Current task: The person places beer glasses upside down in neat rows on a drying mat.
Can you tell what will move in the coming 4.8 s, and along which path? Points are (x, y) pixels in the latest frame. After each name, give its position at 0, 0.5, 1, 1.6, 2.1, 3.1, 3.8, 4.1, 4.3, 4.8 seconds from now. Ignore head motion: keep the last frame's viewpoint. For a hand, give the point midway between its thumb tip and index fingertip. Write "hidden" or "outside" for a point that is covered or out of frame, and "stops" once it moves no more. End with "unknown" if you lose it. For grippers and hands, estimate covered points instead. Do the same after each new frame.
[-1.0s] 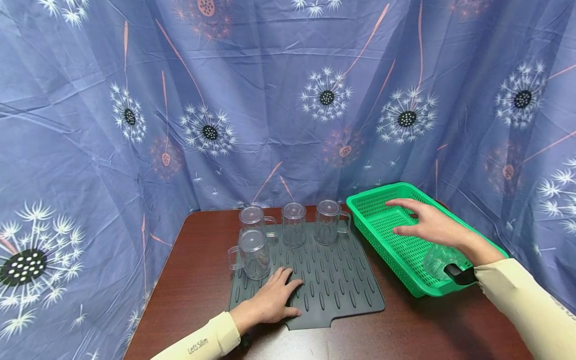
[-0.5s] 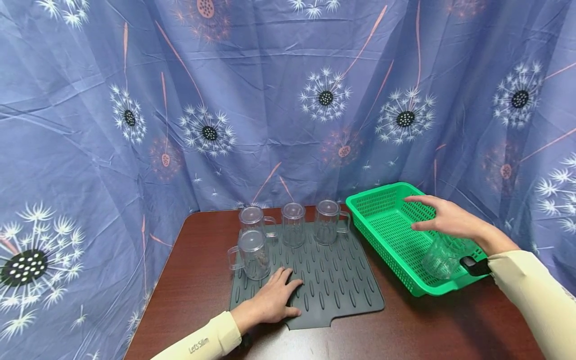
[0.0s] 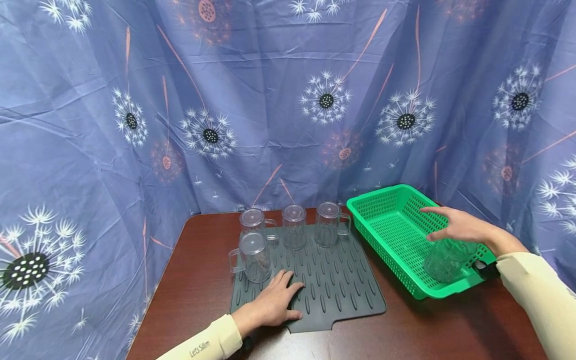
clear beer glass with handle: (446, 259) (446, 259) (444, 260) (430, 253) (420, 233) (388, 218) (363, 231) (355, 236) (350, 241) (337, 251)
right hand: (427, 224) (434, 237) (438, 243) (432, 234) (428, 214) (406, 202) (382, 214) (376, 219) (370, 222) (356, 232)

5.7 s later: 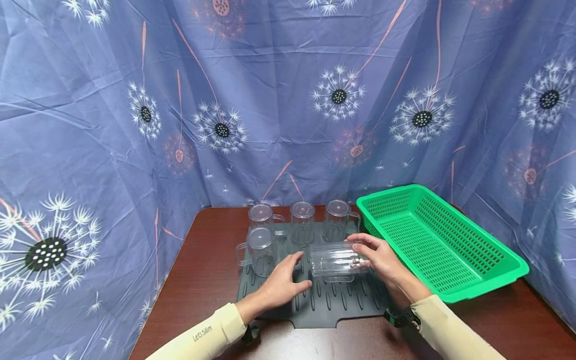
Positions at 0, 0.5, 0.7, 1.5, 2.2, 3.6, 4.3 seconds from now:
clear beer glass with handle: (335, 260) (330, 266) (328, 265) (322, 257) (318, 247) (308, 252) (311, 255)
left hand: (313, 267) (319, 260) (318, 259) (317, 249) (320, 241) (322, 237) (326, 243)
right hand: (355, 242) (349, 248) (348, 248) (347, 248) (349, 254) (361, 275) (359, 273)

